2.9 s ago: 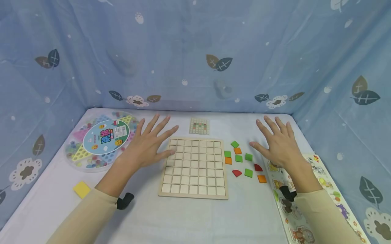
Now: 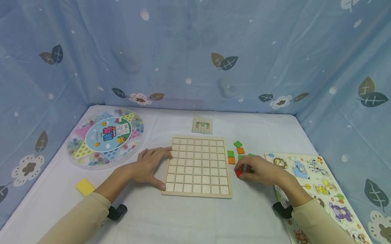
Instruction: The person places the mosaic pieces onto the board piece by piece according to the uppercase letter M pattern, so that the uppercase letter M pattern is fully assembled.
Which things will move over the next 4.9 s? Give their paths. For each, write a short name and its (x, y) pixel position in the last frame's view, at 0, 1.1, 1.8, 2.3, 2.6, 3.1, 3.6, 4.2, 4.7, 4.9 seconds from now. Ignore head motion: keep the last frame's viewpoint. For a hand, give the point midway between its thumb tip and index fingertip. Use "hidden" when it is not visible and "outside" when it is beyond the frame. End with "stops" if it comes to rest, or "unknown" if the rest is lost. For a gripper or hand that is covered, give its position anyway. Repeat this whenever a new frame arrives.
red quarter-circle mosaic tile: (238, 174) (212, 152) (197, 146) (189, 147) (186, 149) (183, 151) stops
right hand: (239, 176) (214, 154) (196, 149) (190, 149) (186, 151) (183, 153) (181, 154) stops

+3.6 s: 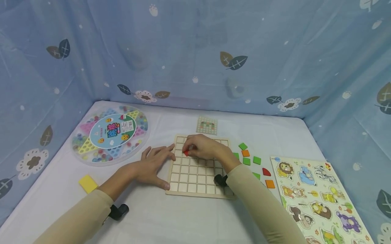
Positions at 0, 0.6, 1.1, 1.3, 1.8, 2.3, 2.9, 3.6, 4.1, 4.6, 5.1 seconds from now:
right hand: (185, 154) (185, 155) (186, 156) (185, 157) (187, 158) (194, 160) (214, 159) (237, 156) (244, 159) stops

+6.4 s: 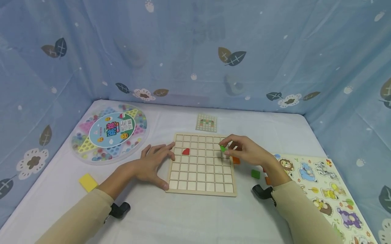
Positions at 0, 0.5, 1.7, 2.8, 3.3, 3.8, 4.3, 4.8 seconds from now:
green square mosaic tile: (223, 148) (212, 148) (195, 149) (194, 151) stops
right hand: (224, 151) (213, 150) (194, 150) (193, 151) (194, 151) (205, 151) (218, 152) (231, 152)

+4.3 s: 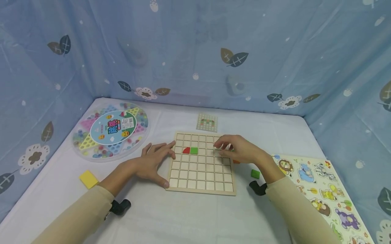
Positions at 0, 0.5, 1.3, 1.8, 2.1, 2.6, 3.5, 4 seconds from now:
orange square mosaic tile: (245, 150) (245, 150) (245, 150) (246, 151) (247, 152) (246, 152) (241, 147) (229, 145)
right hand: (218, 151) (231, 152) (245, 151) (247, 153) (247, 154) (247, 152) (242, 148) (230, 147)

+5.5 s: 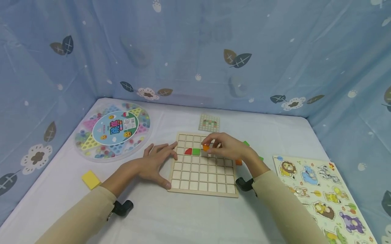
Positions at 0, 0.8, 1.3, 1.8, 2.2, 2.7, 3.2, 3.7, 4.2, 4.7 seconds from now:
right hand: (206, 150) (203, 154) (203, 153) (205, 153) (213, 151) (223, 151) (232, 151) (240, 153) (251, 156) (256, 159)

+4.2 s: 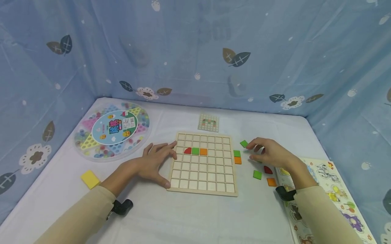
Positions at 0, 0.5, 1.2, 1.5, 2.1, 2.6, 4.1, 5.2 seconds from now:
green square mosaic tile: (259, 159) (259, 159) (258, 158) (256, 157) (250, 154) (238, 152) (212, 149) (211, 153)
right hand: (251, 155) (255, 158) (259, 160) (258, 158) (251, 155) (241, 153) (213, 150) (210, 153)

